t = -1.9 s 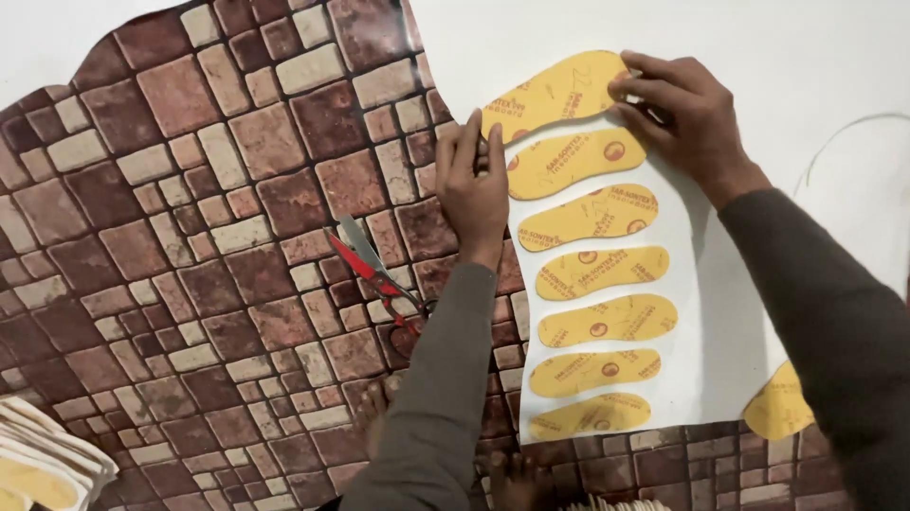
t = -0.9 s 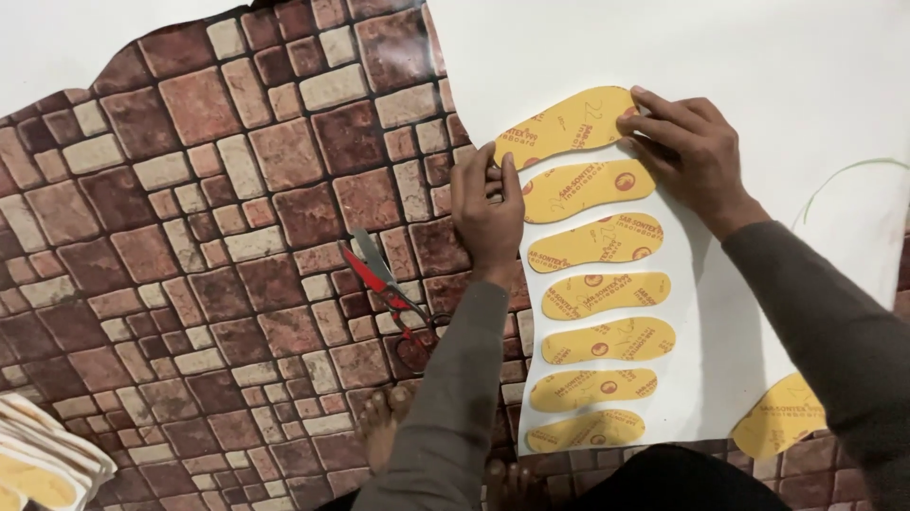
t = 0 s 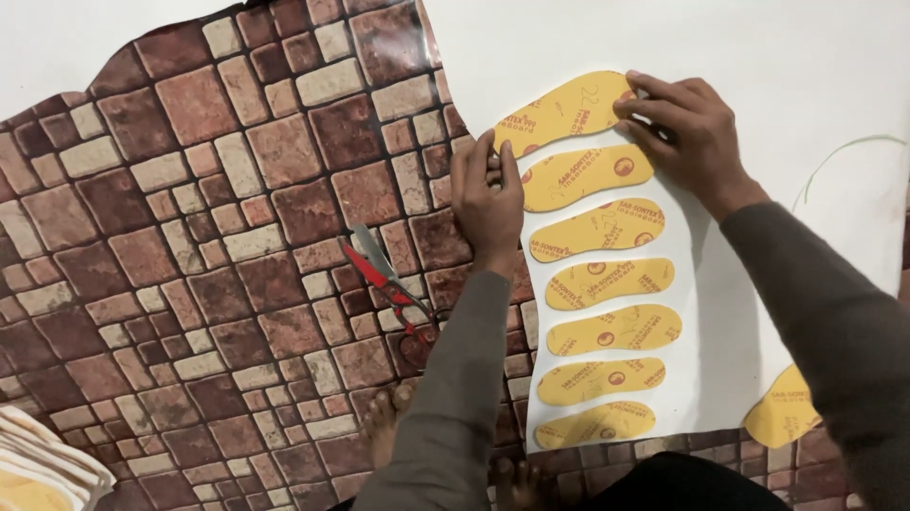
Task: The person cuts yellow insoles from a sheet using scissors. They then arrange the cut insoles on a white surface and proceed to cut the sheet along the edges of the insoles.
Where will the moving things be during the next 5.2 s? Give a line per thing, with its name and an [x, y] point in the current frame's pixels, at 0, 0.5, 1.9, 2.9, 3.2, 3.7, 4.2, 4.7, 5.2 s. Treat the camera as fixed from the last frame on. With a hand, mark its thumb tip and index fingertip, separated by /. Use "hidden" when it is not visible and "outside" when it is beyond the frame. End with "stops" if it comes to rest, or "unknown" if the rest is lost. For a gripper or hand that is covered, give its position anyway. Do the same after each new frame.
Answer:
yellow insole with red print: hidden hidden [861, 423] [845, 385] [754, 286] [764, 278] [618, 247] [547, 57] [544, 50]
yellow insole with white back: [783, 409] [783, 409] [767, 359] [696, 350] [629, 296] [564, 295] [547, 292] stops
left hand: [505, 147]/[494, 132] [514, 164]/[502, 134] [786, 373]/[790, 307] [711, 347]/[707, 311] [636, 299]/[623, 261] [568, 297]/[553, 259] [559, 222]/[553, 193] [485, 98]/[471, 80] [485, 90]/[470, 70]
right hand: [619, 125]/[622, 105] [669, 213]/[683, 172] [762, 378]/[801, 355] [826, 389]/[873, 385] [754, 286]/[791, 259] [743, 302]/[795, 277] [625, 289]/[652, 217] [608, 63]/[609, 23] [611, 57]/[610, 32]

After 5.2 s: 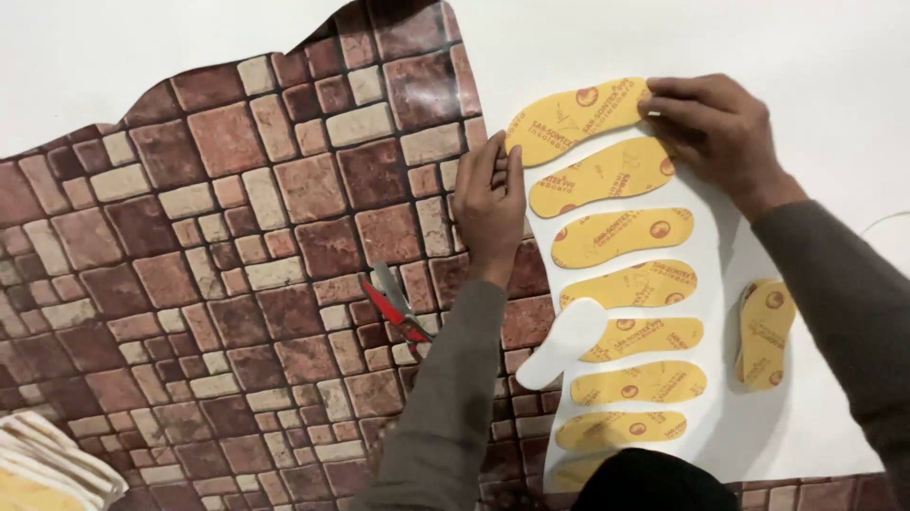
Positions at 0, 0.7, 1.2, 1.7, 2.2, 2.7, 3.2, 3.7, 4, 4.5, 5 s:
yellow insole with white back: [562, 343] [562, 343] [562, 343] [562, 343] [562, 343] [562, 343] [562, 343] [556, 343] [556, 347] [578, 307] [561, 60]
left hand: [516, 154]/[502, 134] [516, 151]/[506, 132] [517, 153]/[470, 124] [505, 153]/[499, 137] [506, 151]/[500, 137] [507, 152]/[500, 136] [502, 158]/[502, 152] [520, 323]/[528, 309] [560, 377]/[548, 323] [516, 334]/[522, 299] [493, 89]/[481, 68]
right hand: [645, 124]/[646, 102] [645, 118]/[643, 100] [643, 119]/[641, 102] [649, 116]/[639, 106] [647, 116]/[638, 106] [640, 120]/[638, 99] [671, 116]/[641, 105] [573, 322]/[578, 295] [564, 339]/[571, 307] [615, 353]/[620, 331] [614, 86]/[623, 57]

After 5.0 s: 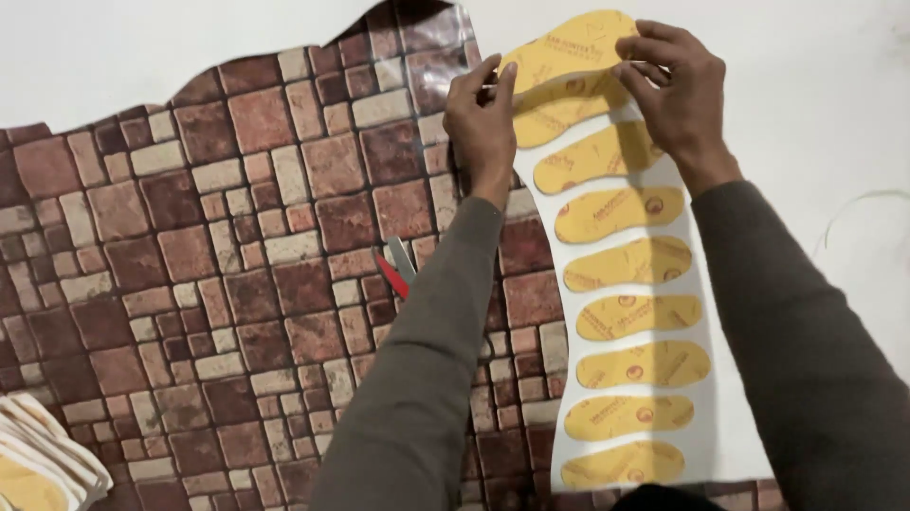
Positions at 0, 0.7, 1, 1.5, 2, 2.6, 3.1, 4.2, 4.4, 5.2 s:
yellow insole with white back: [567, 51] [567, 34] [567, 30] [569, 29] [568, 32] [549, 43] stops
yellow insole with red print: hidden hidden hidden hidden hidden hidden [761, 269] [724, 287] [710, 303] [579, 119]
yellow insole with round logo: [767, 310] [767, 310] [767, 310] [767, 310] [767, 310] [767, 306] [766, 303] [654, 298] [616, 296] [611, 291]
left hand: [510, 70]/[498, 55] [513, 60]/[502, 43] [518, 53]/[503, 39] [516, 55]/[504, 40] [514, 58]/[504, 42] [509, 82]/[507, 65] [743, 287]/[753, 263] [661, 266]/[666, 254] [613, 260]/[615, 244] [528, 111]/[510, 96]
right hand: [615, 68]/[622, 41] [625, 46]/[628, 20] [627, 26]/[625, 15] [631, 26]/[627, 15] [629, 32]/[623, 23] [740, 235]/[768, 209] [747, 324]/[802, 311] [625, 332]/[672, 303] [659, 318]/[719, 294] [648, 120]/[654, 104]

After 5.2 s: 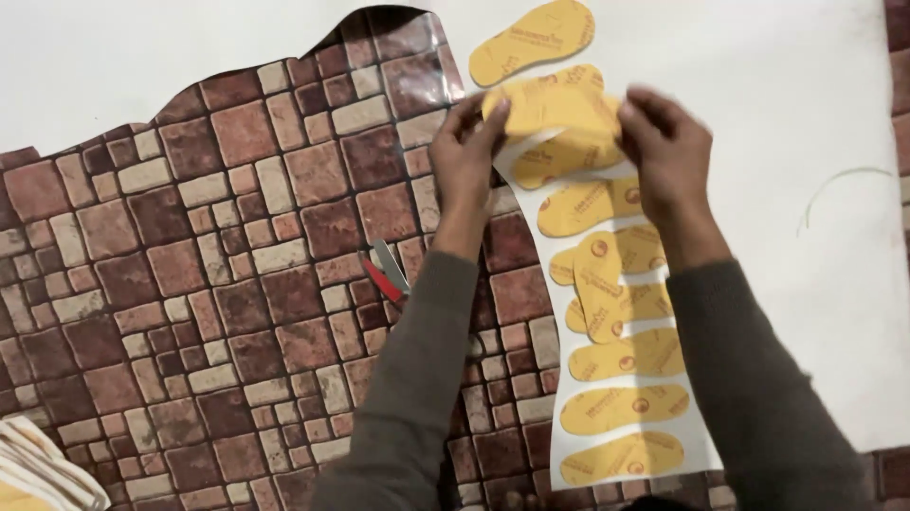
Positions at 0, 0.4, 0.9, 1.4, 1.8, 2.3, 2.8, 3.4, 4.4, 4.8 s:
yellow insole with red print: [555, 111] outside outside outside outside outside hidden hidden hidden hidden
yellow insole with round logo: [601, 287] [601, 287] [601, 287] [601, 287] [601, 287] [601, 287] [601, 287] [600, 276] [760, 449] [753, 444]
left hand: [504, 106]/[486, 93] [466, 10]/outside [469, 1]/outside outside [469, 1]/outside [469, 6]/outside [562, 162]/[531, 145] [625, 282]/[582, 235] [709, 470]/[719, 441] [704, 473]/[717, 444]
right hand: [623, 108]/[629, 92] outside outside outside outside [691, 82]/[682, 63] [699, 228]/[704, 215] [700, 236]/[708, 226] [789, 476]/[822, 449] [786, 468]/[803, 448]

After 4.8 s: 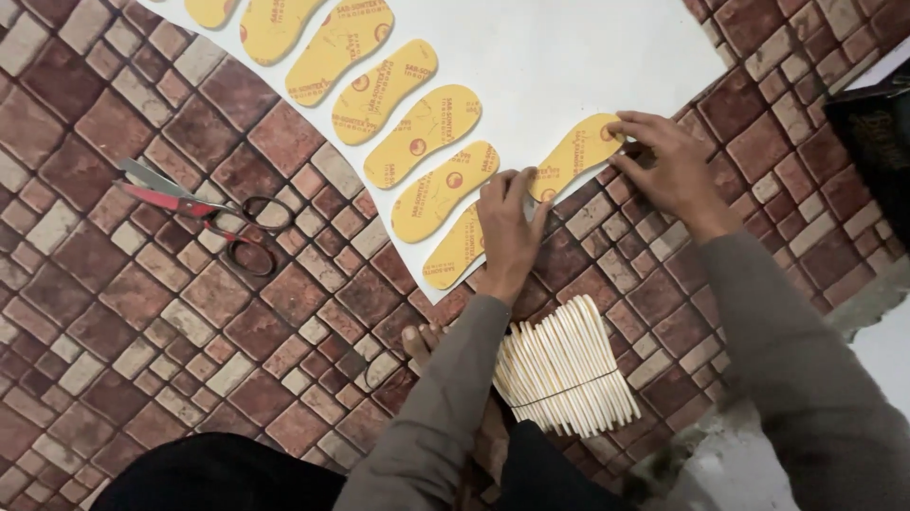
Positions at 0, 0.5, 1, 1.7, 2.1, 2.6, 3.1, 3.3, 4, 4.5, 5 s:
red scissors: [196, 209] [196, 209] [196, 209] [216, 202] [278, 200] [565, 266] [618, 316] [674, 316] [725, 276] [575, 294] [557, 244]
tied bundle of white insoles: [564, 370] [564, 370] [564, 370] [564, 370] [564, 370] [564, 370] [564, 382] [566, 379] [687, 301] stops
left hand: [548, 207]/[534, 170] [548, 209]/[536, 171] [552, 206]/[545, 189] [260, 239]/[215, 249] [297, 232]/[281, 225] [491, 242]/[483, 199] [506, 244]/[498, 218] [549, 332]/[505, 324] [555, 257]/[568, 234] [487, 239]/[487, 200] [492, 239]/[484, 198]
right hand: [612, 159]/[610, 128] [615, 159]/[611, 127] [616, 158]/[609, 137] [260, 248]/[225, 217] [291, 243]/[254, 200] [548, 285]/[551, 295] [600, 337]/[609, 351] [632, 332]/[654, 349] [683, 275]/[721, 268] [572, 311]/[588, 343] [533, 261]/[551, 285]

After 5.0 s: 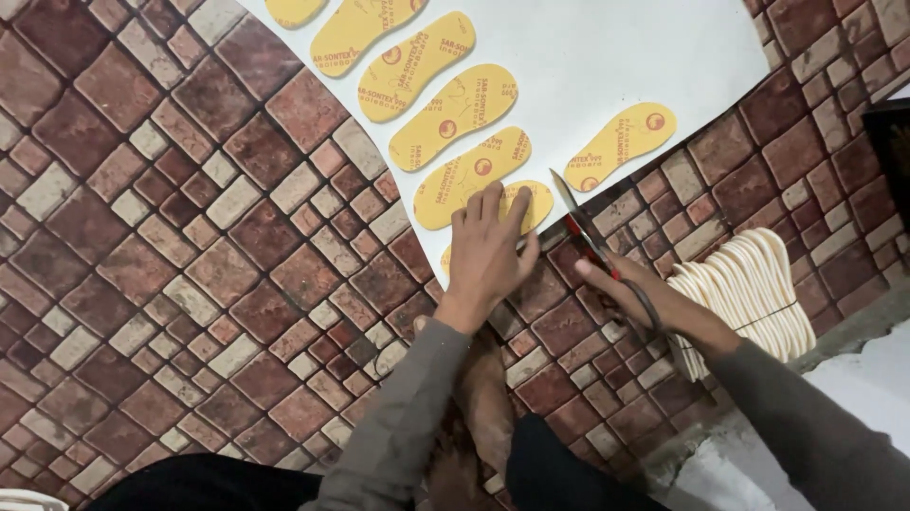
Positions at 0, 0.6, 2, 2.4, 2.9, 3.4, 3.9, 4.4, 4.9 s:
red scissors: [594, 244] [588, 237] [527, 134] [537, 107] [515, 67] [493, 41] [460, 4] outside outside
left hand: [528, 235]/[524, 191] [499, 239]/[510, 170] [500, 244]/[507, 169] [496, 254]/[506, 173] [497, 265]/[505, 178] [497, 269]/[502, 178] [491, 267]/[496, 172] [498, 269]/[496, 178] [487, 271]/[497, 180]
right hand: [575, 261]/[587, 286] [566, 241]/[570, 257] [486, 116]/[505, 176] [543, 114]/[561, 166] [507, 82]/[541, 122] [480, 51]/[521, 107] [455, 18]/[453, 81] outside/[434, 53] outside/[398, 15]

